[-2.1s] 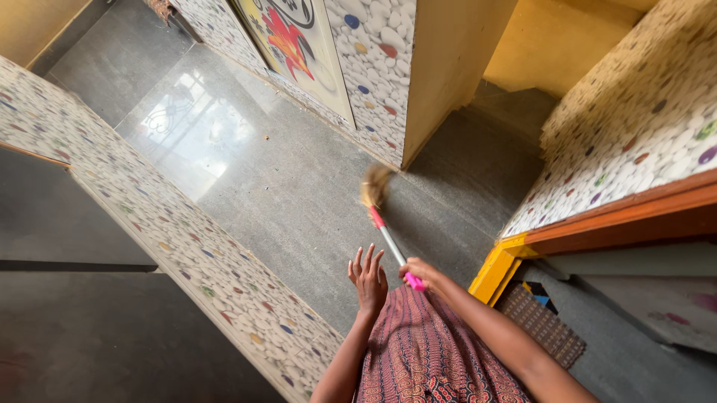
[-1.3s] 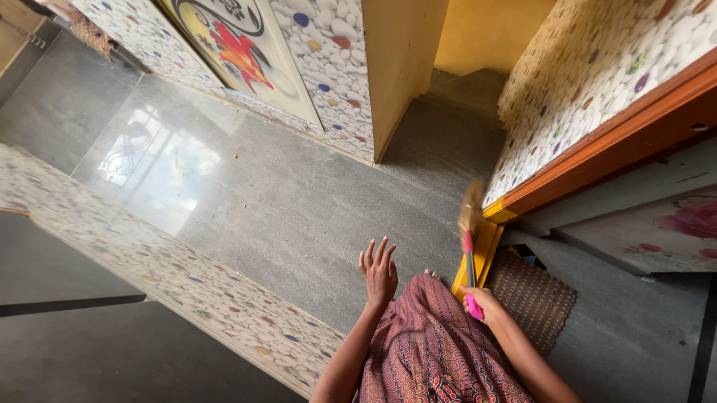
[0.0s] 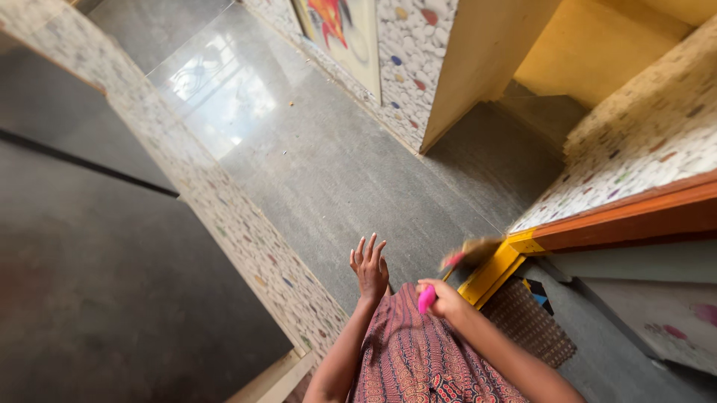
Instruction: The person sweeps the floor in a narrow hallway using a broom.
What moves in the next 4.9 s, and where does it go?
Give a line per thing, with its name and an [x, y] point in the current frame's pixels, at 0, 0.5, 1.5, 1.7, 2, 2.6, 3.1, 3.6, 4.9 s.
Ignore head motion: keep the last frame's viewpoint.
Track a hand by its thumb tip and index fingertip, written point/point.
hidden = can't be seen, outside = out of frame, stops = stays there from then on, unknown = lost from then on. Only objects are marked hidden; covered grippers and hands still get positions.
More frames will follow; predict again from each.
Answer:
grass broom with pink and silver handle: [450, 266] [375, 224] [332, 235] [343, 216] [377, 230] [325, 187] [362, 183] [324, 148] [359, 118]
left hand: [380, 258]/[383, 243] [370, 268]/[369, 252] [337, 284]/[332, 268] [330, 280]/[326, 264] [328, 258]/[323, 242] [313, 241]/[307, 226] [304, 218]/[299, 203] [294, 219]/[288, 204] [315, 169]/[309, 154]
right hand: [414, 277]/[421, 281] [387, 271]/[391, 270] [349, 266]/[354, 266] [371, 277]/[371, 277] [360, 255]/[369, 256] [358, 231]/[360, 236] [356, 220]/[362, 218] [353, 210]/[357, 207] [369, 148]/[372, 150]

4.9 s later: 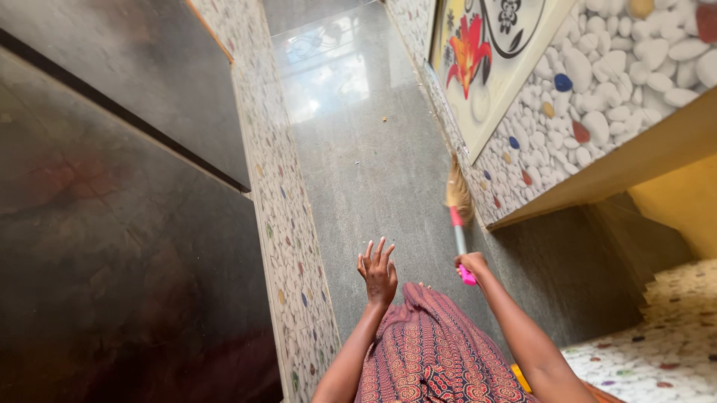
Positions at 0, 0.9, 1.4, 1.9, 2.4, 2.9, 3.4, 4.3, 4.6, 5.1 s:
grass broom with pink and silver handle: [458, 225] [433, 230] [408, 204] [395, 251] [397, 218] [378, 253] [386, 223] [367, 240] [371, 288] [387, 250]
left hand: [390, 264]/[392, 247] [393, 263]/[394, 245] [388, 279]/[385, 261] [376, 293]/[372, 277] [368, 293]/[363, 278] [367, 294]/[355, 275] [368, 294]/[358, 275] [359, 310]/[347, 294] [364, 323]/[351, 307] [377, 338]/[367, 320]
right hand: [452, 260]/[454, 263] [428, 260]/[430, 260] [417, 251]/[418, 254] [394, 260]/[397, 263] [400, 266]/[404, 267] [382, 253]/[382, 254] [392, 273]/[398, 274] [398, 284]/[400, 284] [382, 300]/[389, 299] [411, 303]/[414, 306]

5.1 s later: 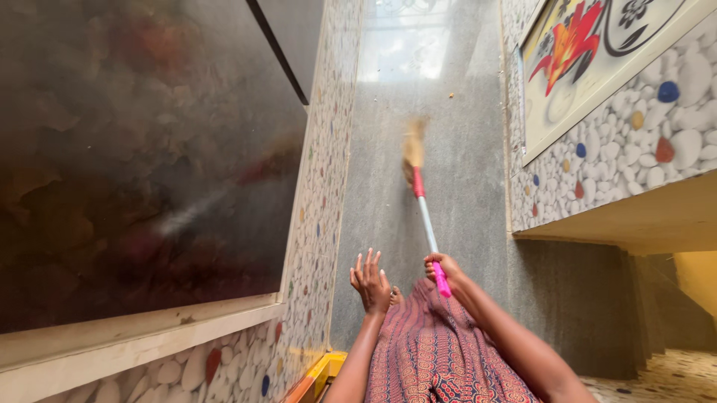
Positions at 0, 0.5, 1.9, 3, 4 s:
grass broom with pink and silver handle: [420, 198] [450, 229] [464, 188] [445, 211] [450, 181]
left hand: [381, 273]/[378, 253] [407, 259]/[403, 239] [431, 253]/[422, 236] [431, 261]/[421, 245] [427, 266]/[418, 251]
right hand: [424, 255]/[426, 258] [432, 240]/[437, 244] [497, 208]/[495, 213] [479, 206]/[476, 215] [472, 215]/[474, 217]

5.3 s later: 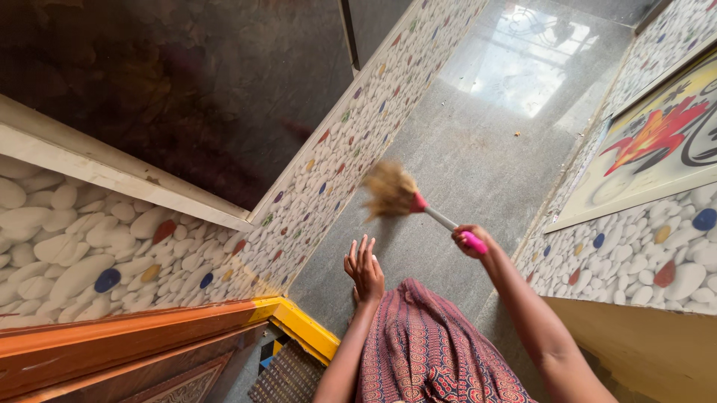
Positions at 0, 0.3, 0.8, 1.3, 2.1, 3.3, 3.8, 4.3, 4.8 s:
grass broom with pink and silver handle: [425, 208] [422, 203] [438, 256] [475, 196] [471, 191] [453, 122] [429, 134] [436, 110] [446, 120]
left hand: [372, 257]/[372, 239] [378, 252]/[379, 235] [396, 250]/[398, 232] [397, 254]/[399, 237] [401, 225]/[406, 206] [394, 167]/[399, 148] [399, 158]/[406, 138] [396, 157]/[402, 138] [387, 155]/[392, 136]
right hand: [452, 226]/[446, 230] [437, 268]/[437, 265] [480, 292]/[477, 296] [473, 263]/[478, 255] [475, 237]/[473, 238] [446, 181]/[447, 177] [436, 173]/[435, 176] [437, 173]/[435, 170] [445, 158]/[444, 162]

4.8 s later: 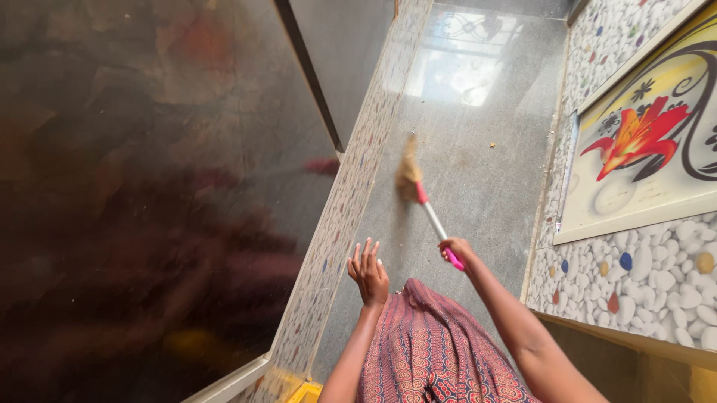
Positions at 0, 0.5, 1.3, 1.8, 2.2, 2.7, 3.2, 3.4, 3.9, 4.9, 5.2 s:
grass broom with pink and silver handle: [425, 203] [390, 217] [420, 212] [447, 251] [456, 241] [445, 313] [466, 278] [416, 308] [464, 295] [451, 285] [436, 260]
left hand: [378, 262]/[377, 243] [391, 262]/[391, 243] [394, 270]/[395, 251] [406, 284]/[408, 265] [422, 306]/[424, 287] [428, 332]/[429, 314] [431, 356]/[430, 336] [434, 354]/[436, 334] [421, 349]/[423, 328] [395, 321]/[399, 302] [394, 323]/[399, 305]
right hand: [435, 242]/[435, 244] [420, 271]/[418, 269] [443, 283]/[442, 274] [468, 301]/[467, 301] [481, 320]/[482, 305] [482, 360]/[478, 355] [489, 359]/[487, 348] [463, 376]/[458, 368] [481, 346]/[481, 345] [470, 336]/[472, 337] [449, 340]/[454, 322]

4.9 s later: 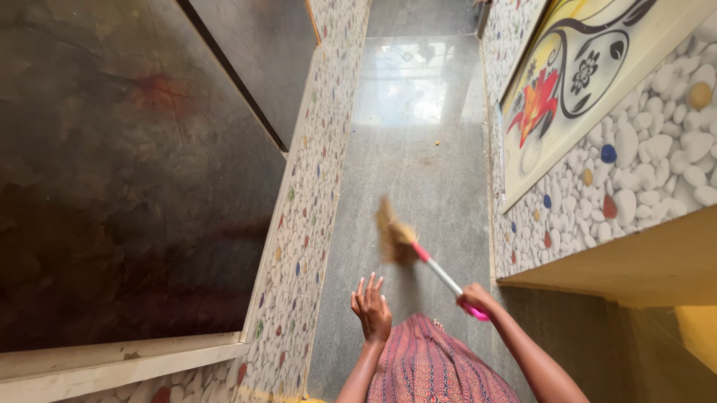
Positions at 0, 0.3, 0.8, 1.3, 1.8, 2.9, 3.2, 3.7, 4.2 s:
grass broom with pink and silver handle: [427, 259] [409, 239] [421, 307] [450, 257] [429, 311] [446, 263] [443, 233] [435, 287] [435, 250]
left hand: [381, 298]/[381, 278] [381, 300]/[381, 280] [397, 307]/[400, 288] [389, 322]/[392, 301] [385, 327]/[387, 307] [389, 313]/[390, 293] [395, 312]/[395, 292] [404, 314]/[400, 294] [400, 326]/[394, 308]
right hand: [453, 300]/[456, 302] [435, 308]/[437, 293] [464, 357]/[459, 352] [459, 316]/[455, 315] [417, 317]/[415, 318] [439, 296]/[440, 300] [457, 288]/[457, 290] [432, 312]/[435, 313] [439, 307]/[440, 308]

